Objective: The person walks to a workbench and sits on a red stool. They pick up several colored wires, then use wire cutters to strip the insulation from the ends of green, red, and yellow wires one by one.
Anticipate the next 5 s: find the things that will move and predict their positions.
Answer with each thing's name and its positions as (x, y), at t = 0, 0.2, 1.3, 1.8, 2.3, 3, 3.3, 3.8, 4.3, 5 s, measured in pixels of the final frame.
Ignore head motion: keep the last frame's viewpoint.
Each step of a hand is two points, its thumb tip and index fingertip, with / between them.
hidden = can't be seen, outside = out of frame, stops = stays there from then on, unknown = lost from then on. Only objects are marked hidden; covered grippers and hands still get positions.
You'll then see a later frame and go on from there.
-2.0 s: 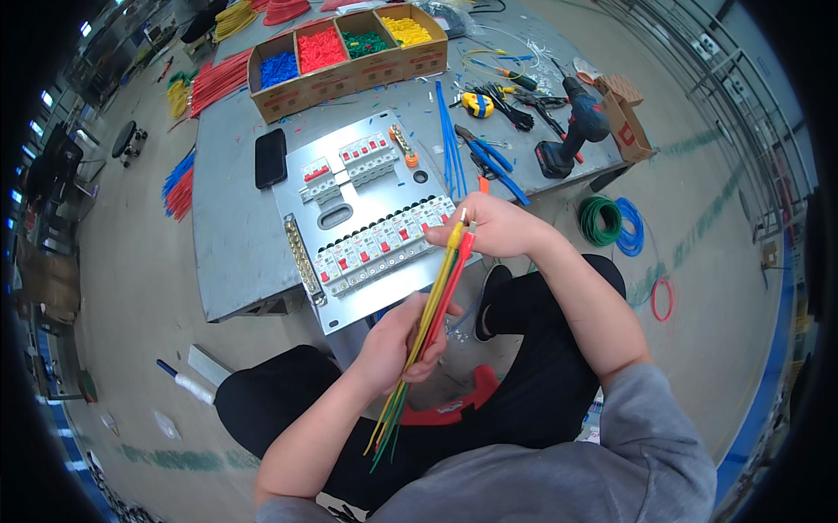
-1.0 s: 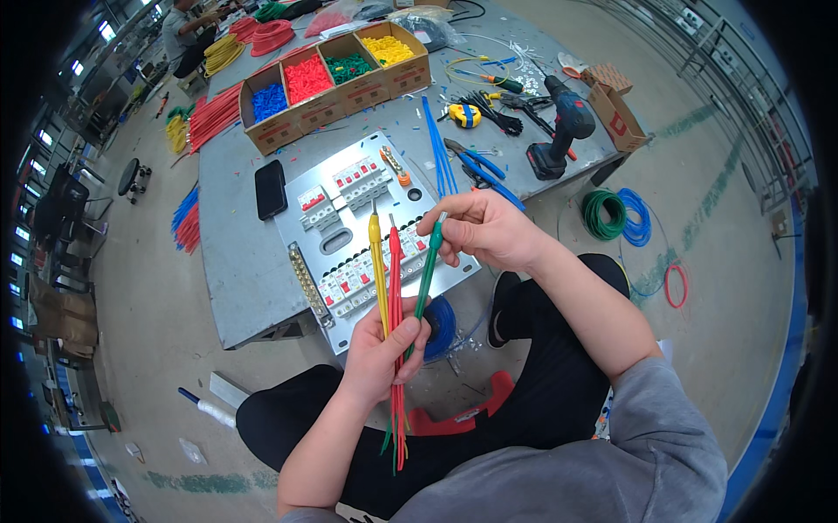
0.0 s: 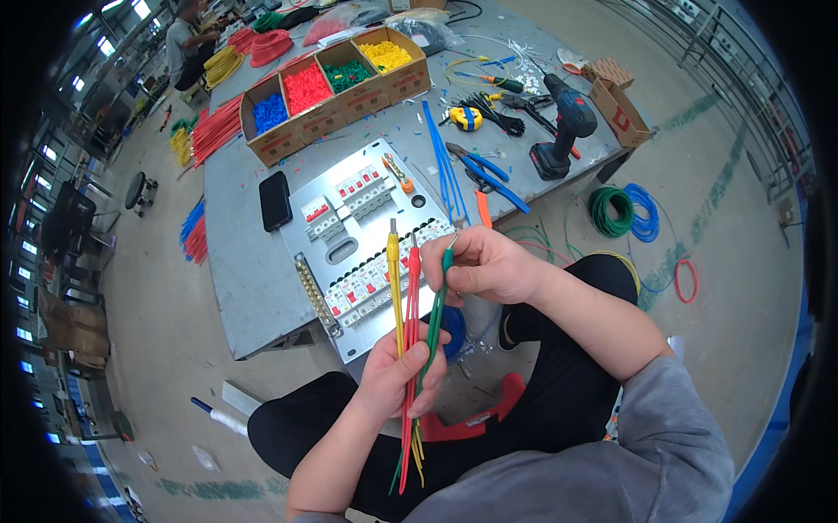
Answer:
green wire bundle: (432, 343) (430, 340) (399, 315) (400, 314) (406, 330) (430, 285) (405, 301) (386, 328) (383, 326) (391, 283)
red wire bundle: (411, 353) (408, 353) (393, 341) (400, 342) (403, 340) (291, 300) stops
yellow wire bundle: (399, 340) (397, 340) (380, 321) (381, 324) (385, 314) (298, 330) (273, 333) stops
blue-handled wire cutters: (477, 163) (477, 163) (474, 165) (475, 131) (411, 178) (463, 144) (431, 165) (422, 175) (416, 204) (411, 230)
left hand: (417, 343)/(445, 336) (415, 341)/(443, 334) (393, 318)/(410, 307) (400, 325)/(409, 310) (390, 295)/(409, 294) (250, 268)/(230, 269) (371, 269)/(397, 262) (371, 282)/(392, 282) (375, 293)/(400, 305) (392, 291)/(407, 276)
right hand: (450, 279)/(432, 285) (449, 276)/(427, 283) (476, 174)/(491, 164) (455, 155)/(459, 167) (391, 240)/(405, 224) (438, 163)/(445, 162) (407, 197)/(416, 193) (410, 177)/(395, 202) (403, 205)/(383, 235) (432, 244)/(388, 214)

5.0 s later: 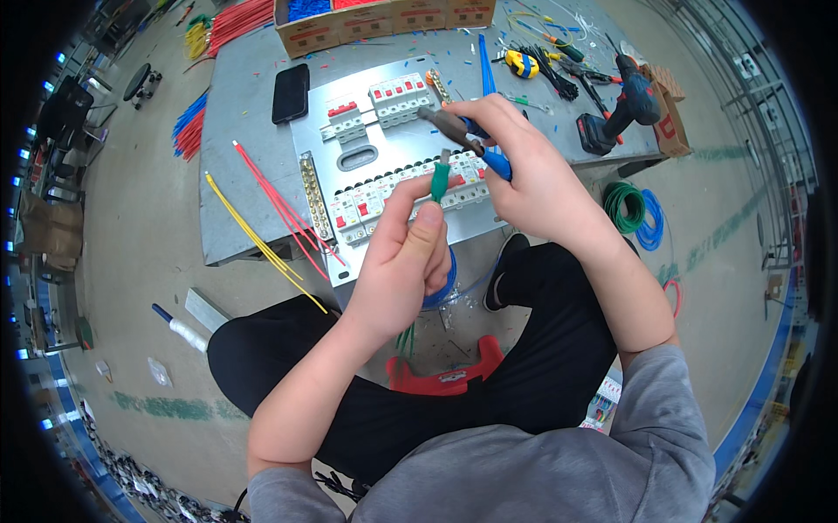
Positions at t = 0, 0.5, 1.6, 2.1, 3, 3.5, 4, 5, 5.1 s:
green wire bundle: (435, 199) (437, 213) (448, 256) (412, 288) (421, 208) (417, 195) (406, 146) (391, 140) (391, 140)
red wire bundle: (280, 204) (280, 204) (280, 204) (280, 204) (280, 204) (280, 204) (280, 204) (438, 189) (440, 192)
blue-handled wire cutters: (474, 144) (445, 211) (451, 248) (485, 103) (426, 183) (511, 109) (524, 94) (520, 76) (529, 74)
left hand: (435, 208)/(454, 196) (436, 246)/(438, 203) (441, 273)/(451, 235) (419, 214)/(436, 183) (372, 172)/(379, 155) (360, 158)/(365, 156) (320, 150)/(312, 151) (445, 240)/(425, 245) (443, 239)/(425, 242)
right hand: (490, 168)/(454, 117) (489, 187)/(452, 160) (486, 226)/(458, 202) (468, 154)/(453, 146) (413, 216)/(428, 216) (492, 122)/(503, 129) (514, 105)/(523, 96) (511, 71)/(463, 74) (511, 73)/(466, 75)

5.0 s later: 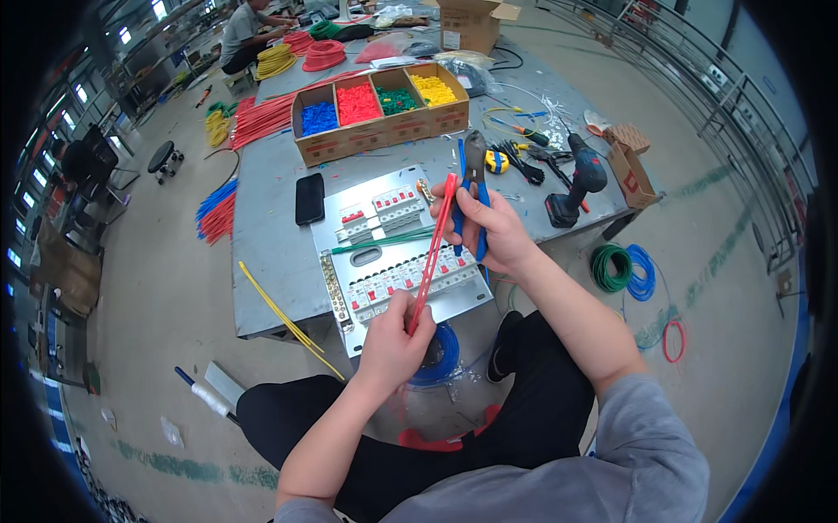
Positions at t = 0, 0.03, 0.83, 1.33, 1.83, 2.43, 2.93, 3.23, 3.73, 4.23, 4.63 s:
red wire bundle: (427, 275) (429, 277) (436, 276) (441, 285) (432, 281) (432, 283) (350, 367) (351, 370) (348, 363) (339, 359) (416, 291)
blue-handled wire cutters: (473, 190) (478, 187) (479, 238) (468, 262) (464, 249) (457, 236) (443, 286) (438, 288) (434, 299) (435, 307) (452, 252)
left hand: (432, 309)/(419, 314) (431, 309)/(419, 312) (441, 281)/(440, 276) (442, 293)/(438, 290) (434, 296)/(433, 292) (427, 290)/(428, 276) (433, 311)/(429, 294) (434, 307)/(429, 294) (432, 314)/(430, 301) (427, 317)/(425, 306) (421, 295)/(426, 278)
right hand: (464, 189)/(436, 192) (464, 190)/(438, 193) (449, 246)/(443, 245) (442, 273)/(436, 269) (441, 248)/(434, 258) (449, 249)/(434, 229) (453, 278)/(429, 262) (450, 283)/(428, 267) (445, 291)/(424, 276) (445, 302)/(429, 286) (442, 265)/(420, 246)

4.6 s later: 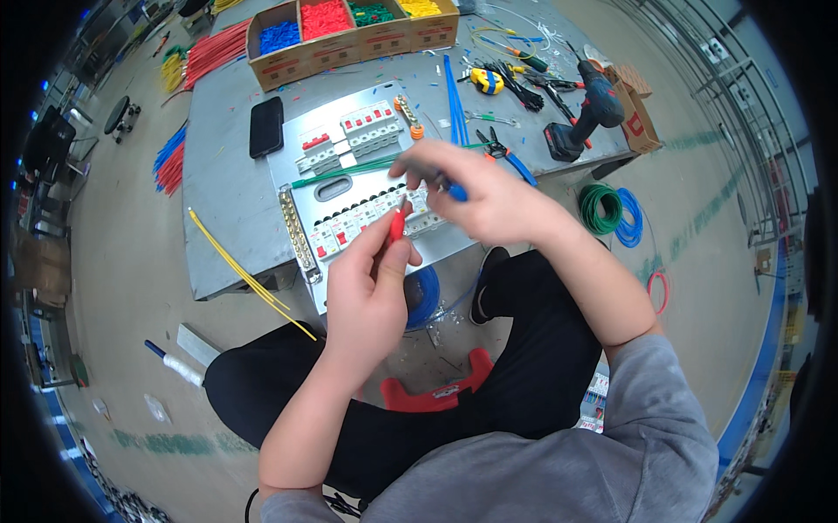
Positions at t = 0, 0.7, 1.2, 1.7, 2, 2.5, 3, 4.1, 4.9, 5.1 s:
red wire bundle: (395, 233) (392, 299) (424, 237) (405, 218) (403, 224) (418, 228) (405, 252) (409, 230) (423, 217) (421, 220)
blue-handled wire cutters: (445, 183) (441, 160) (506, 102) (445, 145) (458, 157) (463, 165) (438, 183) (452, 166) (469, 148) (508, 105)
left hand: (405, 243)/(409, 218) (389, 218)/(422, 228) (418, 236)/(441, 233) (402, 227)/(415, 221) (398, 227)/(418, 238) (411, 227)/(436, 252) (395, 223)/(418, 258) (406, 224)/(411, 267) (418, 218)/(429, 257) (411, 226)/(418, 259)
right hand: (432, 200)/(401, 176) (402, 186)/(415, 203) (476, 94)/(464, 115) (411, 162)/(406, 174) (418, 174)/(411, 180) (420, 185)/(416, 190) (408, 207)/(399, 213) (409, 197)/(414, 186) (454, 126)/(443, 149) (498, 77)/(474, 91)

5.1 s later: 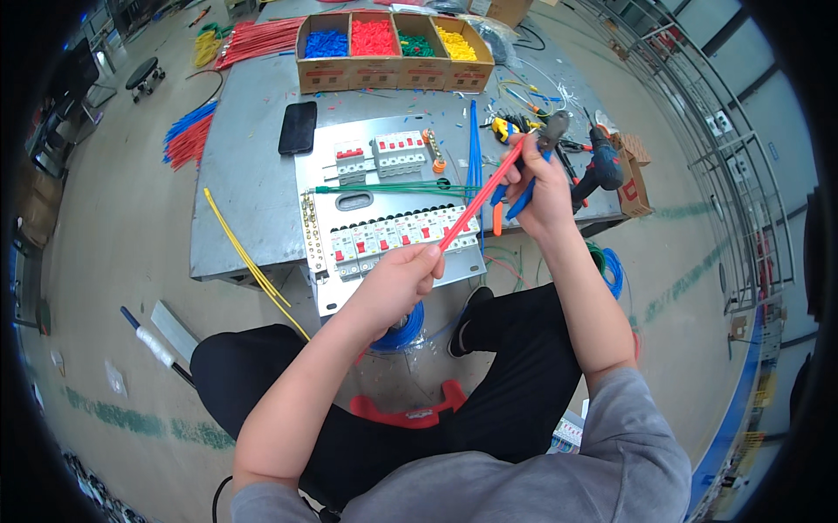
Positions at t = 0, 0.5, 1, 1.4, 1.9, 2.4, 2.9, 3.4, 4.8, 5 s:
red wire bundle: (445, 243) (440, 252) (434, 250) (431, 260) (445, 253) (443, 253) (457, 253) (442, 244) stops
blue-handled wire cutters: (534, 160) (502, 171) (489, 175) (471, 208) (489, 198) (476, 208) (502, 191) (478, 196) stops
left hand: (435, 246)/(436, 277) (432, 249)/(414, 288) (428, 250)/(421, 288) (425, 236)/(422, 280) (438, 244)/(443, 279) (443, 246)/(452, 272) (455, 248)/(462, 273) (441, 246)/(449, 268) (439, 244)/(448, 256) (441, 245)/(450, 259)
right hand: (532, 135)/(508, 141) (479, 173)/(471, 170) (460, 184)/(459, 182) (440, 225)/(431, 225) (470, 192)/(448, 205) (449, 211)/(447, 227) (482, 183)/(469, 197) (455, 195)/(449, 198) (445, 205)/(449, 203) (446, 207)/(450, 205)

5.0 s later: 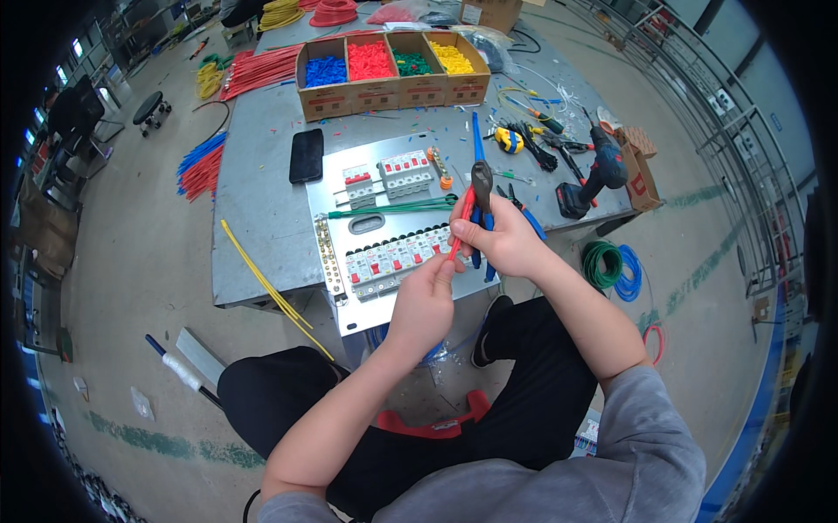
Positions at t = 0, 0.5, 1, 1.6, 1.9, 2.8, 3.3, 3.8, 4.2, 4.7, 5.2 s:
red wire bundle: (452, 255) (450, 268) (431, 246) (360, 210) stops
yellow wire bundle: (272, 290) (272, 290) (272, 290) (276, 298) (276, 292) (438, 276) (445, 304) (458, 248) (453, 262) (449, 267) (446, 254)
blue-handled wire cutters: (481, 214) (485, 211) (513, 179) (515, 196) (517, 198) (494, 182) (487, 202) (485, 197) (477, 217) stops
left hand: (450, 262)/(460, 273) (446, 258)/(455, 279) (420, 257)/(425, 268) (276, 275)/(267, 285) (275, 289)/(276, 297) (420, 314)/(407, 316) (438, 276)/(459, 267) (448, 243)/(464, 250) (444, 234)/(454, 260) (443, 233)/(460, 255) (443, 243)/(457, 252)
right hand: (451, 224)/(455, 222) (456, 222)/(452, 214) (495, 157)/(489, 166) (495, 194)/(499, 200) (500, 199)/(505, 202) (481, 155)/(460, 164) (466, 191)/(456, 208) (458, 193)/(453, 203) (444, 223)/(442, 217) (450, 218)/(445, 217) (452, 221)/(445, 222)

